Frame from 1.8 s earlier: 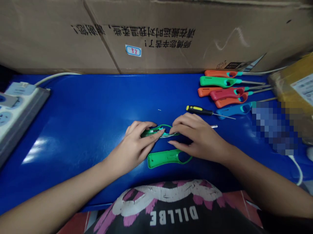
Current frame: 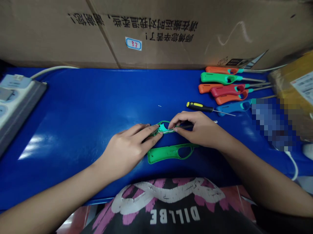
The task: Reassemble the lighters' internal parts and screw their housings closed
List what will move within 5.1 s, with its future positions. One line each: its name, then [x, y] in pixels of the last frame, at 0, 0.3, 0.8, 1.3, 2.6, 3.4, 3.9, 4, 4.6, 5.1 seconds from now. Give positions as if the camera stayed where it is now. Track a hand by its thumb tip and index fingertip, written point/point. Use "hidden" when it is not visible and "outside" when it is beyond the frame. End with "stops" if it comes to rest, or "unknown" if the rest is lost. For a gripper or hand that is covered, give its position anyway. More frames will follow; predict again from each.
green lighter housing cover: [170, 153] [170, 153] [170, 153] [170, 153] [152, 124] [164, 116] [157, 128] stops
left hand: [151, 141]/[161, 134] [152, 140]/[161, 134] [152, 139]/[161, 133] [153, 140]/[161, 134] [140, 113]/[143, 122] [139, 133]/[141, 117] [143, 139]/[149, 127] [143, 140]/[148, 127] [144, 141]/[148, 130] [145, 141]/[148, 130]
right hand: [177, 129]/[170, 130] [178, 130]/[169, 131] [174, 130]/[169, 131] [175, 130]/[168, 131] [169, 136]/[164, 117] [180, 119]/[175, 110] [171, 132]/[167, 121] [171, 132]/[167, 122] [177, 130]/[174, 126] [178, 130]/[178, 127]

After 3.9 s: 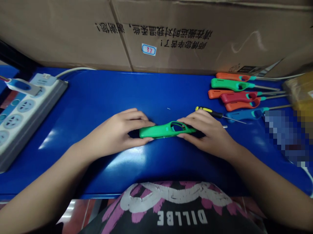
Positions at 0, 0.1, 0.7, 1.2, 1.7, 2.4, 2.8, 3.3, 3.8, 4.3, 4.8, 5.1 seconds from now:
green lighter body with metal nozzle: [172, 133] [173, 133] [172, 132] [173, 133] [172, 133] [176, 130] [174, 133] [172, 139] [179, 133] [180, 135] [178, 130] [176, 130]
green lighter housing cover: [166, 130] [167, 130] [167, 131] [167, 132] [166, 132] [170, 129] [169, 134] [167, 139] [172, 132] [172, 134] [171, 130] [169, 130]
black and yellow screwdriver: [216, 114] [216, 114] [216, 114] [216, 114] [216, 114] [216, 114] [216, 114] [216, 114] [216, 114] [216, 114] [213, 111] [207, 114]
left hand: [153, 139]/[159, 128] [152, 140]/[158, 128] [154, 142]/[157, 131] [154, 142]/[157, 131] [156, 142]/[155, 132] [157, 137]/[159, 130] [159, 140]/[166, 131] [165, 146]/[168, 142] [162, 122]/[168, 125] [167, 135]/[162, 143] [155, 121]/[162, 122] [155, 133]/[159, 123]
right hand: [180, 135]/[176, 124] [179, 135]/[176, 125] [185, 133]/[183, 129] [187, 133]/[187, 130] [185, 133]/[186, 129] [184, 132]/[180, 126] [178, 137]/[176, 130] [173, 143]/[171, 137] [178, 141]/[174, 125] [187, 133]/[179, 130] [204, 107]/[203, 105] [199, 115]/[203, 112]

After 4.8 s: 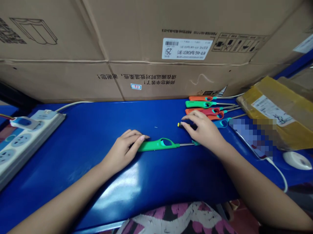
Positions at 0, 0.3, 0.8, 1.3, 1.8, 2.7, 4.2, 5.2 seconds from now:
green lighter body with metal nozzle: [164, 144] [163, 144] [172, 162] [170, 156] [173, 156] stops
black and yellow screwdriver: [191, 125] [188, 128] [165, 127] [166, 134] [170, 155] [183, 131] [181, 135] [181, 136]
tiny silver screw: [156, 127] [156, 127] [156, 127] hidden hidden [153, 150] [154, 155] [154, 154]
left hand: [144, 139]/[151, 139] [145, 149]/[148, 141] [152, 166]/[155, 150] [157, 161]/[157, 142] [154, 161]/[156, 162] [149, 154]/[149, 155] [150, 156]/[151, 158] [150, 159]/[151, 160]
right hand: [182, 123]/[181, 121] [181, 130]/[184, 127] [159, 131]/[158, 127] [154, 137]/[153, 139] [150, 162]/[151, 161] [186, 115]/[182, 127] [180, 121]/[178, 133] [182, 122]/[180, 133]

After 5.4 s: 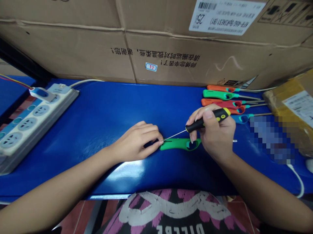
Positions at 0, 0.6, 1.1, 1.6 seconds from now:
black and yellow screwdriver: [198, 124] [194, 124] [199, 123] [191, 132]
left hand: [161, 144]/[161, 145] [161, 140]/[158, 141] [165, 149]/[164, 135] [167, 153]/[167, 142]
right hand: [203, 109]/[199, 120] [191, 120]/[193, 120] [199, 115]/[197, 119] [181, 135]/[186, 130]

